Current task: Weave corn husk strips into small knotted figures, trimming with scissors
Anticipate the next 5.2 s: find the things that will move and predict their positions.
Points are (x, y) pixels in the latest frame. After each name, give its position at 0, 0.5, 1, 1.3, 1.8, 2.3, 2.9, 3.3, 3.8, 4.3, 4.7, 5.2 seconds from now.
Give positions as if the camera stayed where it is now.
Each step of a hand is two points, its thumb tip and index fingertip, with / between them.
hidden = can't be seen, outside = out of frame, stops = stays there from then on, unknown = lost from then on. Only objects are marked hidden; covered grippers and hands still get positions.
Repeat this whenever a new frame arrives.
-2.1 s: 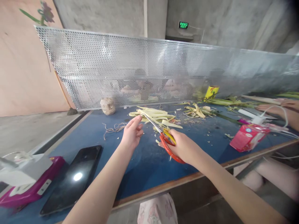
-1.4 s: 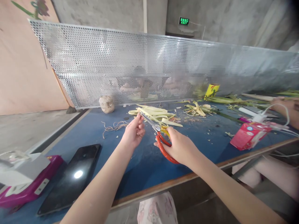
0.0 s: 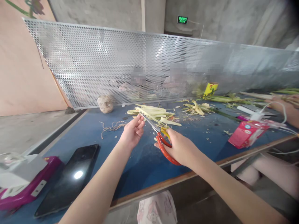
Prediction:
scissors with red and yellow handles: (162, 138) (162, 138) (162, 139) (169, 130) (174, 117) (160, 129) (163, 128) stops
left hand: (139, 116)/(141, 117) (140, 115)/(141, 117) (141, 115)/(142, 117) (139, 116)/(141, 117) (133, 111)/(133, 111) (134, 112)/(133, 110) (135, 114)/(133, 110) (128, 112)/(126, 109) (121, 112)/(119, 111) (123, 112)/(121, 112) stops
right hand: (156, 144)/(165, 140) (157, 145)/(163, 140) (156, 144)/(165, 142) (163, 133)/(170, 133) (170, 116)/(176, 117) (158, 131)/(162, 128) (141, 130)/(140, 133) (140, 128)/(139, 131) (129, 131)/(127, 132) (142, 130)/(139, 128) stops

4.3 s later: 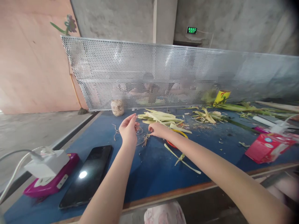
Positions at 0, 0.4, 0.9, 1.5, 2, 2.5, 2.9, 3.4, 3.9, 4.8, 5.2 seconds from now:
knotted corn husk figure: (181, 159) (181, 159) (181, 159) (181, 159) (181, 159) (181, 159) (184, 154) (167, 126) (167, 126) (171, 126) (171, 127)
left hand: (138, 116)/(136, 115) (138, 116)/(136, 115) (139, 116)/(137, 116) (139, 116)/(137, 116) (139, 116)/(137, 116) (152, 122)/(149, 119) (159, 126)/(156, 122) (151, 119)/(138, 109) (163, 123)/(144, 110) (164, 126)/(149, 107) (164, 126)/(150, 107)
right hand: (152, 134)/(149, 132) (153, 133)/(148, 133) (152, 133)/(148, 134) (151, 133)/(148, 131) (154, 128)/(151, 129) unknown

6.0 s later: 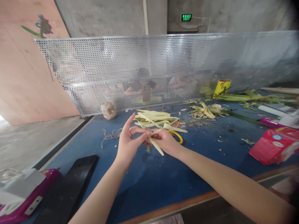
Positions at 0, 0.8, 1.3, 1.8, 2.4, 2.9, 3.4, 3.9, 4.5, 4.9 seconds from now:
left hand: (151, 132)/(134, 114) (150, 131)/(136, 117) (148, 131)/(133, 117) (147, 131)/(137, 115) (147, 130)/(135, 117) (144, 131)/(132, 112) (149, 131)/(135, 113) (150, 133)/(137, 117) (149, 131)/(139, 118) (149, 132)/(140, 118)
right hand: (145, 141)/(145, 140) (145, 139)/(144, 138) (146, 137)/(140, 137) (147, 135)/(147, 141) (147, 136)/(143, 134) (149, 134)/(142, 134) (147, 136)/(143, 137) (146, 139)/(143, 143) (148, 133)/(145, 141) (148, 135)/(146, 141)

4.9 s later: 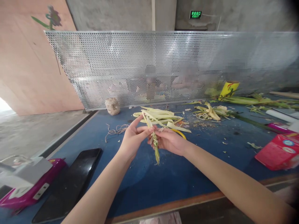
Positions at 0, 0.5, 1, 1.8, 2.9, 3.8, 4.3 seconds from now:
knotted corn husk figure: (155, 139) (155, 139) (156, 139) (156, 138) (153, 138) (153, 139) (132, 123)
left hand: (155, 128)/(145, 114) (156, 128)/(146, 113) (155, 128)/(144, 115) (155, 130)/(139, 113) (152, 128)/(133, 120) (153, 130)/(134, 117) (132, 117)/(110, 110)
right hand: (154, 132)/(151, 137) (155, 131)/(151, 138) (153, 134)/(152, 134) (153, 133)/(155, 134) (158, 126)/(154, 133) (155, 133)/(153, 135) (146, 141)/(142, 141)

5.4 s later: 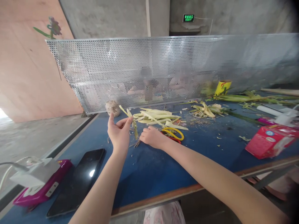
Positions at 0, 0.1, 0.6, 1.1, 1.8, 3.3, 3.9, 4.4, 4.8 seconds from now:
knotted corn husk figure: (133, 123) (134, 123) (133, 123) (147, 130) (148, 131) (149, 131) (148, 133) stops
left hand: (133, 118)/(111, 113) (133, 118)/(112, 113) (133, 118)/(114, 113) (149, 124)/(135, 116) (148, 125)/(132, 113) (148, 125)/(136, 118) (147, 126)/(137, 120) stops
right hand: (145, 138)/(144, 141) (144, 138)/(143, 140) (149, 129)/(145, 129) (150, 122)/(148, 121) (149, 125)/(147, 124) (145, 130)/(146, 130) (148, 127)/(144, 129) (147, 123)/(144, 123) (147, 123)/(145, 124)

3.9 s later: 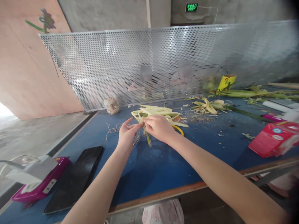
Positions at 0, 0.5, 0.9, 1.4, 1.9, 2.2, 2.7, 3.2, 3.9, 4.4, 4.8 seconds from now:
knotted corn husk figure: (146, 130) (145, 129) (143, 130) (141, 132) (142, 129) (144, 138) (146, 131) (148, 129) (149, 132) (147, 129) (142, 129)
left hand: (144, 123)/(134, 117) (144, 123)/(135, 118) (144, 123)/(135, 118) (142, 127)/(135, 120) (145, 129)/(135, 119) (144, 126)/(135, 119) (143, 123)/(135, 117) (145, 122)/(133, 110) (150, 126)/(137, 109) (147, 123)/(134, 109) (144, 122)/(136, 114)
right hand: (146, 124)/(142, 126) (145, 120)/(142, 120) (144, 120)/(142, 122) (139, 137)/(141, 135) (143, 134)/(144, 139) (142, 132)/(143, 137) (147, 120)/(146, 122) (149, 119)/(149, 121) (147, 122)/(146, 122) (148, 117)/(150, 117) (146, 122)/(144, 120)

